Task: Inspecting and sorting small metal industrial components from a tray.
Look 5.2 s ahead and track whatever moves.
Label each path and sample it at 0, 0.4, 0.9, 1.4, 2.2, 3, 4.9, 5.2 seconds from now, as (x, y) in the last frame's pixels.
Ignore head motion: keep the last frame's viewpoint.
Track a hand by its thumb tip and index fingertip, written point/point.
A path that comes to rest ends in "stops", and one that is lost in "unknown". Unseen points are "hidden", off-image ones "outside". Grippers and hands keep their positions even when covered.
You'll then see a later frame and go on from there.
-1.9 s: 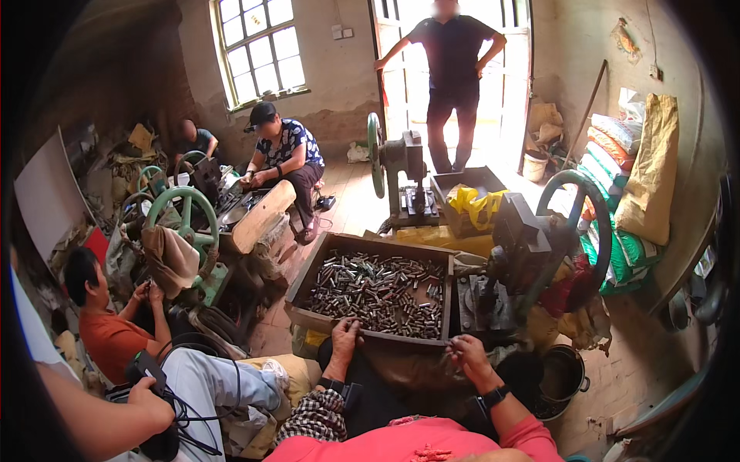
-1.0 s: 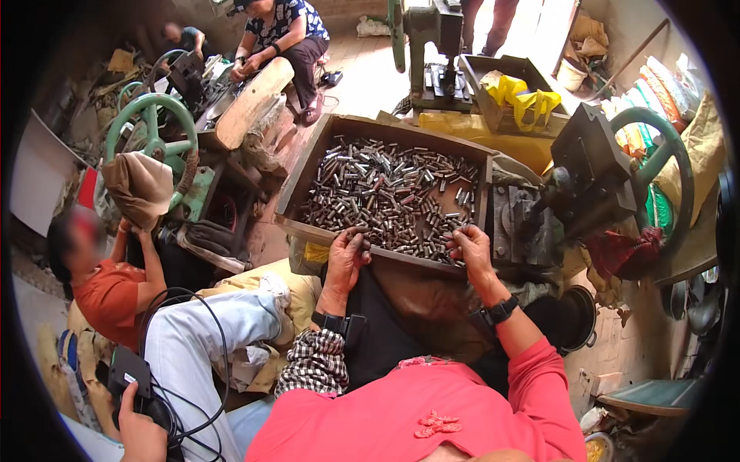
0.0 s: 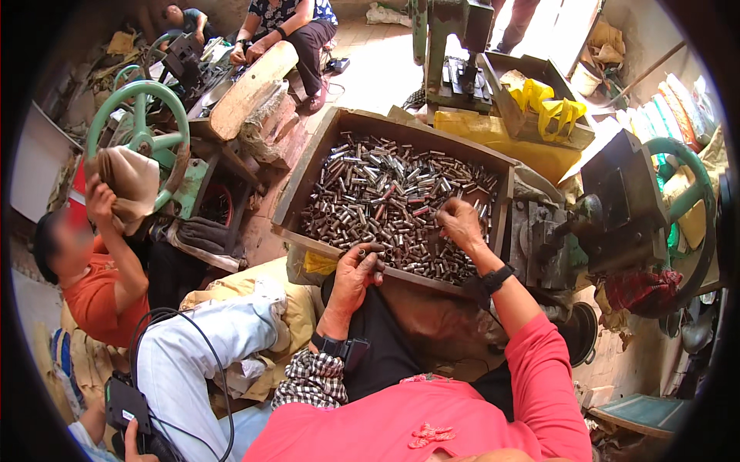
right hand: (440, 211)/(442, 213) (444, 203)/(449, 203) (447, 330)/(449, 331) (487, 329)/(482, 331) stops

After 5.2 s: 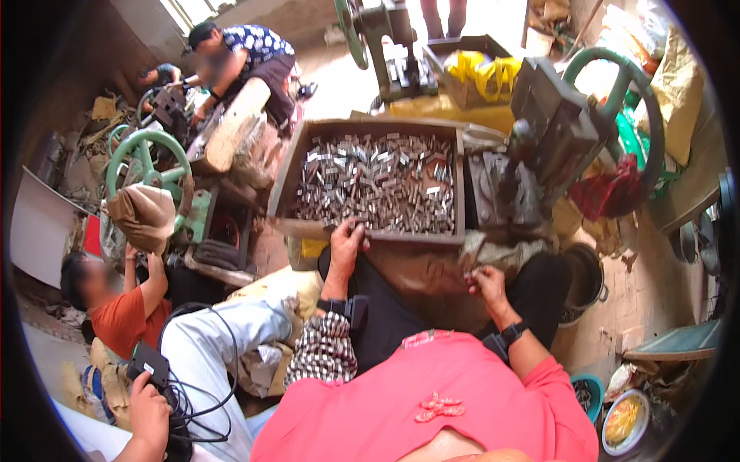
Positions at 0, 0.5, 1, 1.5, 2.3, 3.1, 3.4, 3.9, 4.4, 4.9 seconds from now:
small shiny metal cylinder: (468, 276) (453, 266) (444, 269) (444, 271) (448, 273) (448, 277) (442, 282) (428, 293) (443, 278) (423, 274)
bunch of hollow metal sleeves: (351, 226) (403, 258) (418, 266) (419, 267) (427, 272) (429, 274) hidden hidden hidden hidden
left hand: (363, 227)/(366, 221) (411, 259)/(418, 255) (429, 268)/(436, 265) (430, 267)/(438, 265) (438, 272)/(443, 272) (441, 278)/(447, 276) (435, 273)/(441, 274) (432, 263)/(439, 271) (435, 277)/(441, 274) (413, 274)/(419, 271)
right hand: (475, 271)/(471, 275) (465, 263)/(462, 261) (457, 265)/(455, 265) (458, 266)/(455, 267) (460, 271)/(459, 271) (457, 275)/(454, 278) (453, 279)/(449, 291) (434, 293)/(435, 302) (452, 276)/(452, 287) (444, 270)/(449, 274)

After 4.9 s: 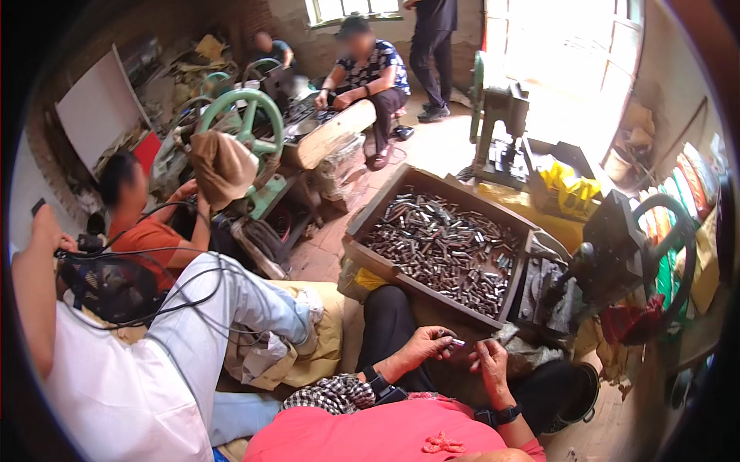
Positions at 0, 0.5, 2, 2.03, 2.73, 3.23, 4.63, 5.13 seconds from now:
small shiny metal cylinder: (457, 342) (441, 341) (447, 339) stops
right hand: (476, 345)/(478, 350) (469, 349)/(480, 340) (419, 328)/(418, 317) (421, 322)/(422, 313) (483, 346)/(488, 343) stops

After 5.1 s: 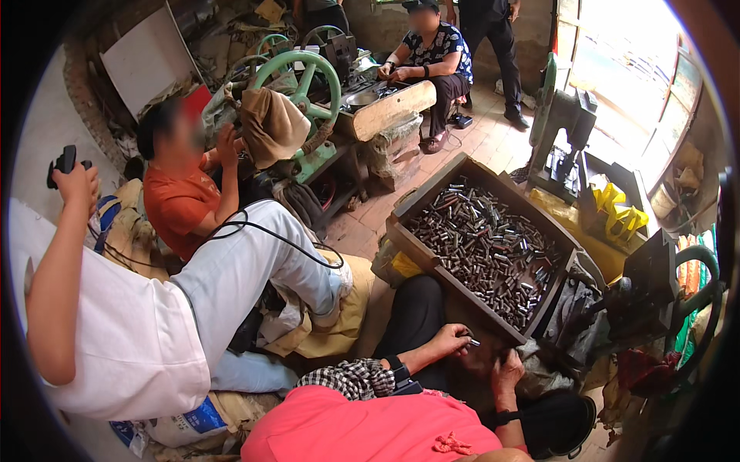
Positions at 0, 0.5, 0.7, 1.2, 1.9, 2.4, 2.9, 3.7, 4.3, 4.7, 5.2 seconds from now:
small shiny metal cylinder: (474, 342) (474, 343) (475, 342) (473, 343) (465, 346) (453, 323) (440, 296) stops
left hand: (470, 338)/(472, 338) (471, 339)/(474, 339) (472, 340)/(473, 339) (470, 340)/(472, 339) (461, 342)/(466, 340) (410, 247)/(414, 243) (431, 294)/(436, 290) stops
right hand: (500, 357)/(506, 355) (499, 358)/(507, 354) (498, 358)/(507, 353) (495, 358)/(508, 351) (501, 351)/(511, 346) (580, 287)/(578, 282) (498, 361)/(499, 364) (492, 364)/(493, 365) (489, 364)/(489, 364) (491, 366)/(490, 366) (484, 380)/(486, 379)

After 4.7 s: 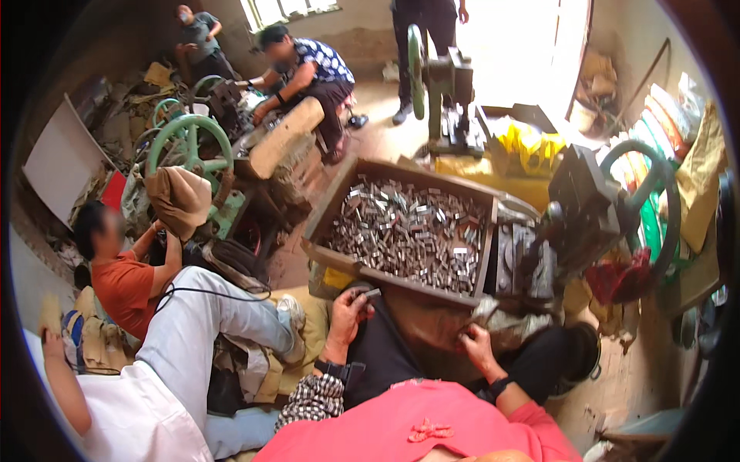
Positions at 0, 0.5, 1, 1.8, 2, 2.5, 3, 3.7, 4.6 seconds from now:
small shiny metal cylinder: (372, 293) (374, 293) (416, 326) (443, 343) (448, 339) hidden hidden hidden hidden
bunch of hollow metal sleeves: hidden (357, 294) (395, 323) (407, 307) (410, 303) (417, 294) (411, 269) hidden (437, 257)
left hand: (364, 296)/(368, 291) (364, 295)/(368, 291) (407, 326)/(412, 322) (439, 346)/(443, 337) (446, 343)/(452, 327) (424, 298)/(427, 295) (416, 272)/(418, 269) (423, 252)/(424, 249) (446, 261)/(442, 260)
right hand: (462, 336)/(462, 336) (460, 351)/(462, 350) (456, 349)/(455, 346) (453, 343)/(450, 346) (450, 338)/(448, 344) (470, 253)/(470, 251) (465, 252)/(471, 249) (469, 274)/(473, 264) (470, 268)/(471, 266)

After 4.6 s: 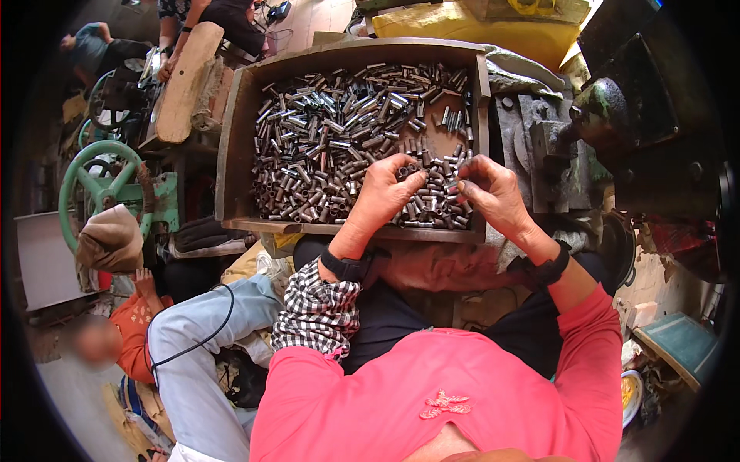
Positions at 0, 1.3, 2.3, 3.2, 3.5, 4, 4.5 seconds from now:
bunch of hollow metal sleeves: (407, 171) (411, 181) (411, 180) (411, 181) (413, 183) (416, 185) (410, 182)
left hand: (422, 176)/(416, 172) (429, 186)/(434, 183) (430, 182)/(434, 180) (432, 185)/(435, 178) (435, 189)/(436, 181) (441, 191)/(439, 185) (435, 187)/(435, 179)

